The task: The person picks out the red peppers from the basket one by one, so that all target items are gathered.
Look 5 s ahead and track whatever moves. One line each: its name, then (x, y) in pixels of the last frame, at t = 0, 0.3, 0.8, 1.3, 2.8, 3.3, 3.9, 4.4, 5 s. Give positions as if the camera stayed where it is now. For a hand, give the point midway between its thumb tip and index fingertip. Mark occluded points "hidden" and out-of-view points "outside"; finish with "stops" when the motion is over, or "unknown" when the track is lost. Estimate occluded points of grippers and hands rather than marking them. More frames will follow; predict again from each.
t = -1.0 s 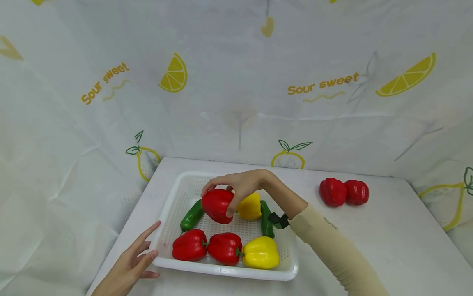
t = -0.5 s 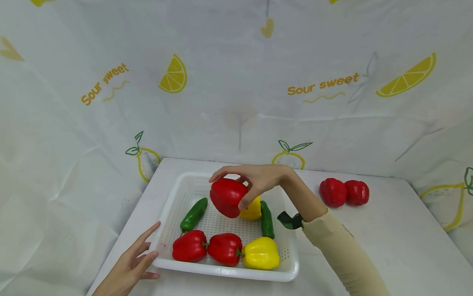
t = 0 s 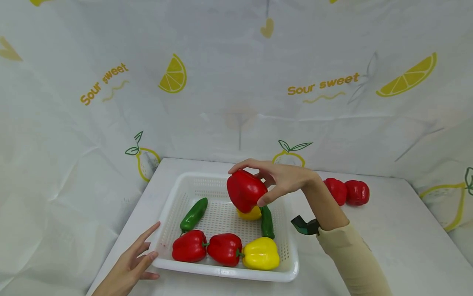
red bell pepper: (246, 191) (258, 185) (273, 180) (284, 179) (295, 185) (296, 184) stops
right hand: (249, 191) (263, 184) (279, 179) (288, 177) (305, 185) (307, 183) (310, 177) stops

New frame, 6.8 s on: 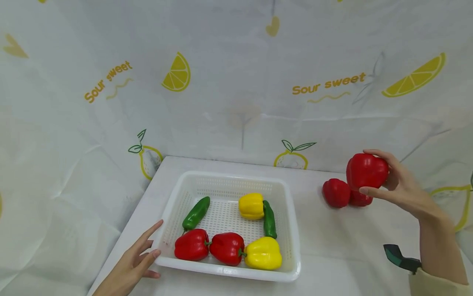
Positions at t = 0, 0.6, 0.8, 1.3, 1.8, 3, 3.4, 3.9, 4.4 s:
red bell pepper: (367, 173) (390, 179) (394, 183) (394, 194) (389, 201) (388, 197) stops
right hand: (371, 173) (391, 177) (393, 180) (394, 188) (390, 194) (396, 185) (392, 173) (358, 165) (318, 161)

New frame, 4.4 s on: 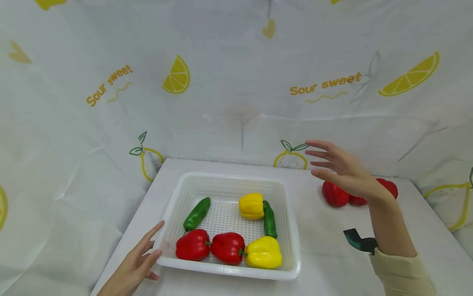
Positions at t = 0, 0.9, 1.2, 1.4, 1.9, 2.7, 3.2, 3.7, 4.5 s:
right hand: (316, 160) (248, 175) (228, 187) (218, 199) (206, 233) (197, 247) (197, 250) (199, 248) (195, 243)

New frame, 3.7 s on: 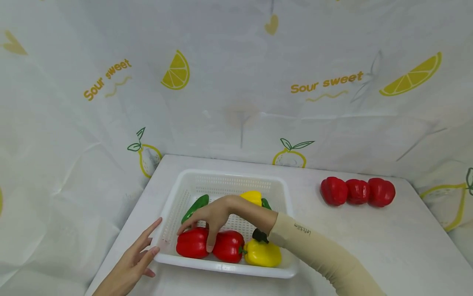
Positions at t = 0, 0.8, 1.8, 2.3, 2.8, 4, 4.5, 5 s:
red bell pepper: (193, 243) (190, 236) (228, 194) (246, 189) (264, 188) (294, 181) (309, 190) (328, 197)
right hand: (198, 245) (194, 241) (230, 198) (253, 191) (270, 192) (304, 176) (313, 191) (331, 201)

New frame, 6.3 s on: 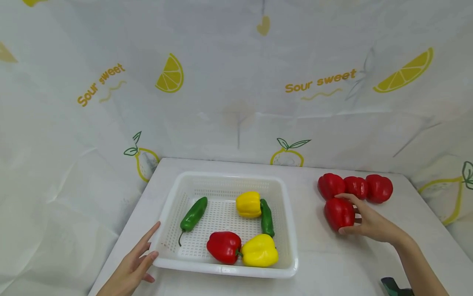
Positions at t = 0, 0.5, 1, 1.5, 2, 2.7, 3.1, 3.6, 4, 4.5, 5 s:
right hand: (344, 217) (346, 216) (346, 215) (350, 206) (325, 202) (260, 199) (235, 205) (216, 225) (225, 242) (226, 244) (228, 249)

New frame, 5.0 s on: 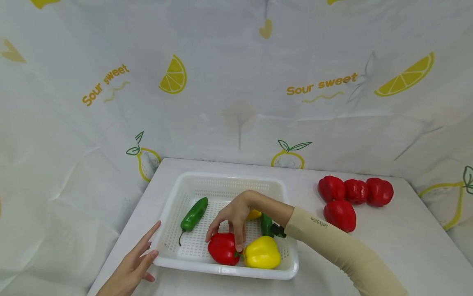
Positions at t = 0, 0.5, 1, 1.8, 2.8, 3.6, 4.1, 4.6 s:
red bell pepper: (223, 248) (220, 238) (231, 211) (279, 182) (327, 184) (350, 195) (360, 196) (370, 197)
right hand: (228, 249) (225, 238) (235, 208) (285, 183) (332, 184) (360, 193) (373, 192) (385, 189)

